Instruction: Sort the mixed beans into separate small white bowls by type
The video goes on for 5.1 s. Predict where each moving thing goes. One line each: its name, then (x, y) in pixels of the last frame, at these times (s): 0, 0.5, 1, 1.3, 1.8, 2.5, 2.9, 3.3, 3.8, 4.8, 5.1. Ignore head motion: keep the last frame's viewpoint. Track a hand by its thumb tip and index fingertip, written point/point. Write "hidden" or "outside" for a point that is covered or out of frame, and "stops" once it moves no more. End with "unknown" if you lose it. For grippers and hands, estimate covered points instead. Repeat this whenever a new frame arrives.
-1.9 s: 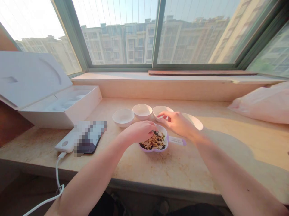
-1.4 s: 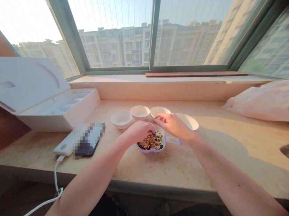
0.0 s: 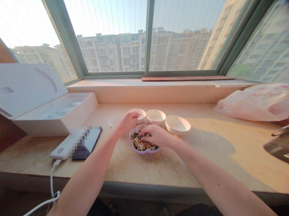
black bean: hidden hidden (148, 117) (154, 114) (156, 119) stops
left hand: (138, 118)/(142, 118) (143, 120)/(147, 117) (144, 125)/(149, 121) (147, 137)/(153, 140) (146, 136)/(151, 139) (147, 134)/(153, 138) (144, 128)/(151, 130) (120, 122)/(124, 124) (123, 122)/(126, 126) (138, 117)/(140, 118) (152, 123)/(154, 123)
right hand: (142, 137)/(140, 138) (143, 122)/(140, 125) (150, 115)/(149, 121) (156, 115)/(154, 117) (157, 117)/(156, 117) (152, 120)/(152, 122) (152, 122)/(154, 124) (150, 140)/(145, 139) (148, 146)/(147, 146) (145, 130)/(147, 131) (145, 124)/(147, 126)

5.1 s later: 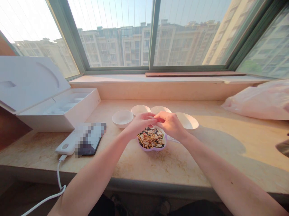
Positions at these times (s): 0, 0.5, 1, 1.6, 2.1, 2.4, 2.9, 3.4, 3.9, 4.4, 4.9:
black bean: hidden hidden hidden hidden hidden hidden hidden (155, 133) (161, 112) (164, 111) (162, 112)
left hand: (158, 120)/(161, 120) (143, 111)/(145, 112) (139, 113)/(140, 117) (145, 112)/(150, 112) (156, 115)/(158, 116) (151, 112)/(151, 114) (141, 114)/(140, 117) (140, 113)/(141, 116) (145, 120)/(148, 124) (147, 132)/(151, 137) (149, 131)/(152, 135)
right hand: (151, 121)/(152, 123) (153, 135)/(152, 137) (152, 141)/(150, 145) (152, 114)/(153, 116) (155, 114)/(154, 117) (153, 114)/(153, 121) unknown

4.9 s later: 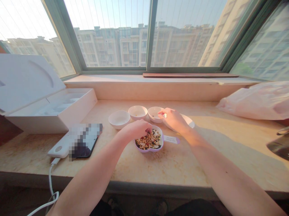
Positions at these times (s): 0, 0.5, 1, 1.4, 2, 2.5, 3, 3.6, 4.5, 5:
black bean: (159, 113) (156, 114) (153, 116) stops
left hand: (145, 132)/(149, 135) (140, 118)/(146, 117) (122, 117)/(125, 118) (123, 116)/(124, 118) (142, 112)/(144, 117) (147, 118)/(148, 119) (123, 117)/(124, 118) (124, 122)/(125, 121) (145, 115)/(149, 115) (149, 116)/(149, 118)
right hand: (160, 115)/(158, 116) (155, 117)/(154, 118) (139, 142)/(135, 143) (138, 141)/(138, 145) (143, 125)/(144, 127) (148, 117)/(147, 122) (149, 141)/(144, 141) (150, 138)/(145, 140) (149, 117)/(149, 112) (150, 113)/(147, 116)

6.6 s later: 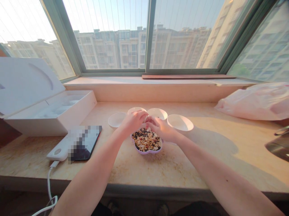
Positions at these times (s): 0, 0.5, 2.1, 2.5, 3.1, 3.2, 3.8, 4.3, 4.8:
pale bean: hidden hidden hidden hidden hidden hidden hidden (145, 126) (150, 119)
left hand: (145, 115)/(148, 118) (148, 118)/(151, 118) (124, 123)/(123, 121) (134, 113)/(137, 115) (148, 117)/(150, 118) (145, 115)/(146, 118) (136, 117)/(137, 119) (141, 117)/(143, 118) (148, 120)/(151, 123)
right hand: (146, 123)/(145, 125) (148, 117)/(147, 120) (146, 141)/(146, 143) (144, 128)/(146, 131) (149, 115)/(150, 124) (147, 120)/(149, 126) (148, 135)/(147, 139) (148, 132)/(146, 130) (147, 122)/(153, 119)

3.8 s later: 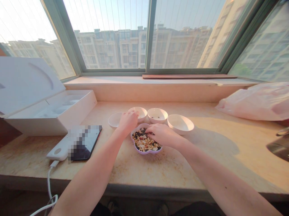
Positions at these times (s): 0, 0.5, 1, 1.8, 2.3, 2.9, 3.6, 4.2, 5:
pale bean: hidden (146, 127) (151, 119) (126, 116) (121, 125) stops
left hand: (136, 117)/(138, 118) (141, 117)/(144, 118) (148, 120)/(151, 123) (123, 118)/(125, 120) (119, 121)/(120, 120) (128, 113)/(130, 115) (150, 122)/(151, 122) (122, 121)/(123, 121) (134, 122)/(135, 126)
right hand: (149, 135)/(147, 139) (148, 132)/(147, 130) (147, 122)/(153, 119) (154, 143)/(151, 142) (156, 142)/(155, 144) (148, 131)/(150, 131) (148, 118)/(150, 119) (145, 133)/(137, 133) (149, 122)/(148, 123)

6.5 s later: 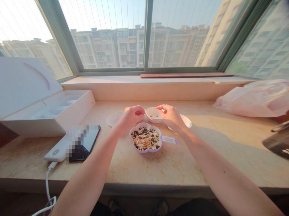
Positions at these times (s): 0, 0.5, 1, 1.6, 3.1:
left hand: (143, 116)/(144, 117) (149, 117)/(144, 115) (149, 117)/(146, 114) (141, 129)/(147, 131) (120, 114)/(124, 111)
right hand: (159, 112)/(155, 110) (147, 118)/(145, 116) (148, 117)/(146, 117) (157, 114)/(156, 114) (158, 112)/(156, 112)

